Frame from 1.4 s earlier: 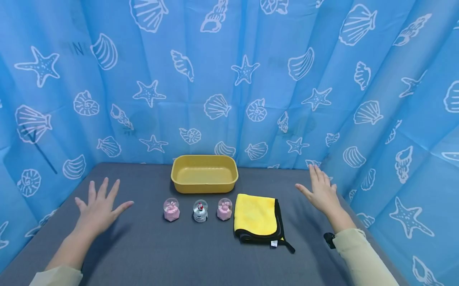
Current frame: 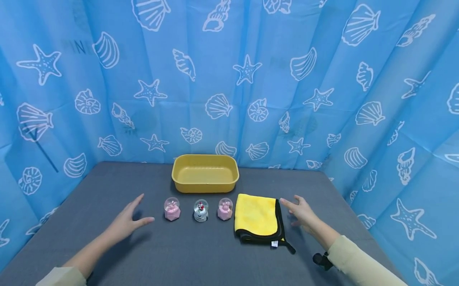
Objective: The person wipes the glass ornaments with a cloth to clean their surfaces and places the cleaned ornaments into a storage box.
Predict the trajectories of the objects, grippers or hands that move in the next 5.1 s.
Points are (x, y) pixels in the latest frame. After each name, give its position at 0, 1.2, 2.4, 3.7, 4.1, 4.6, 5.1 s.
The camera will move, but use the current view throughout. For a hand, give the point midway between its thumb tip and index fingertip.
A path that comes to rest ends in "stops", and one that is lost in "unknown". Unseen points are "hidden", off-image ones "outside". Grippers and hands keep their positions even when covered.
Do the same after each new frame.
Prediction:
pink-based glass snow globe: (172, 209) (172, 209) (172, 209) (169, 206) (171, 199) (178, 190) (191, 190)
yellow cloth with black trim: (258, 218) (258, 218) (257, 218) (272, 196) (271, 185) (266, 172) (248, 172)
right hand: (293, 198) (277, 215) (272, 211) (286, 188) (286, 178) (279, 168) (257, 171)

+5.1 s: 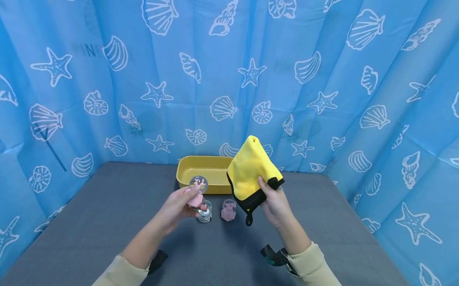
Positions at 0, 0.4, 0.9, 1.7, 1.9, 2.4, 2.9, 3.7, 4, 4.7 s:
pink-based glass snow globe: (196, 191) (207, 192) (209, 195) (216, 198) (215, 194) (211, 197) (214, 192) (215, 193) (216, 193) (208, 188)
yellow cloth with black trim: (252, 173) (234, 176) (221, 182) (228, 181) (231, 181) (220, 183) (229, 183) (226, 180) (228, 181) (223, 183)
left hand: (207, 189) (210, 188) (213, 187) (222, 187) (219, 185) (216, 183) (220, 185) (219, 186) (220, 189) (217, 182)
right hand: (261, 172) (240, 181) (228, 182) (232, 181) (238, 175) (223, 189) (238, 177) (230, 188) (235, 183) (229, 179)

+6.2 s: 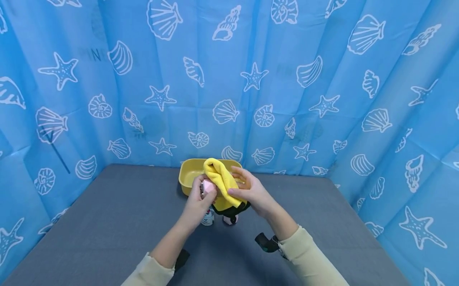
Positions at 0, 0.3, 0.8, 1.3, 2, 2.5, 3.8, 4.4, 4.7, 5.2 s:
pink-based glass snow globe: (210, 188) (215, 190) (206, 186) (217, 190) (216, 192) (219, 192) (220, 194) (218, 194) (220, 192) (222, 192)
yellow cloth with black trim: (224, 186) (228, 188) (224, 184) (231, 185) (231, 190) (232, 184) (233, 190) (234, 191) (234, 190) (236, 187)
left hand: (219, 183) (223, 187) (215, 180) (225, 186) (225, 187) (225, 190) (227, 191) (226, 192) (227, 189) (227, 189)
right hand: (232, 179) (231, 186) (233, 189) (236, 183) (233, 186) (238, 190) (240, 185) (234, 182) (236, 189) (243, 182)

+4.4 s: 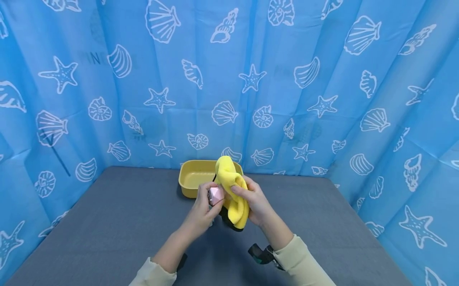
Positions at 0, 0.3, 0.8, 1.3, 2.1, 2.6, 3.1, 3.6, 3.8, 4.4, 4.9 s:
pink-based glass snow globe: (217, 195) (219, 193) (221, 193) (216, 191) (219, 191) (208, 191) (210, 202) (212, 207) (213, 206) (212, 191) (211, 195)
yellow cloth with black trim: (232, 191) (233, 190) (235, 188) (231, 189) (234, 192) (233, 194) (226, 192) (222, 194) (224, 195) (230, 196) (225, 198)
left hand: (225, 193) (226, 189) (226, 189) (224, 190) (224, 188) (217, 184) (215, 188) (218, 196) (224, 197) (226, 190) (226, 196)
right hand: (233, 182) (235, 189) (242, 183) (232, 187) (243, 182) (242, 180) (227, 191) (226, 195) (229, 192) (233, 187) (229, 194)

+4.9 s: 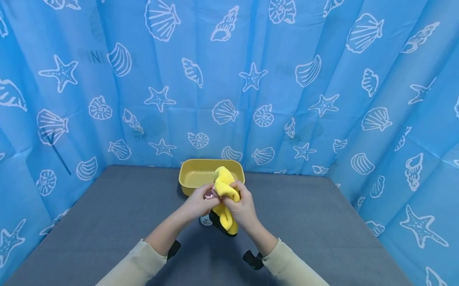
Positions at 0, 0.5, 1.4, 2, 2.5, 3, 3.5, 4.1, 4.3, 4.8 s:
right hand: (229, 193) (238, 184) (235, 191) (236, 186) (229, 195) (238, 191) (240, 189) (229, 192) (234, 192) (239, 192)

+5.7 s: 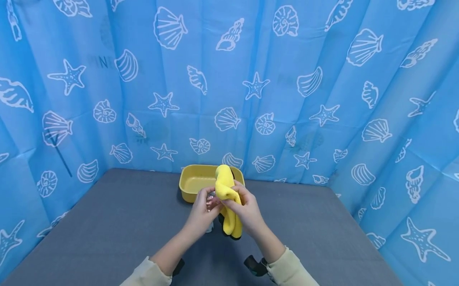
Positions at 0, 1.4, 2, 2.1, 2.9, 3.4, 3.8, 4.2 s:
yellow cloth with black trim: (228, 199) (238, 195) (231, 197) (232, 197) (230, 200) (234, 200) (234, 204) (232, 204)
right hand: (229, 197) (246, 188) (235, 195) (237, 194) (238, 194) (247, 190) stops

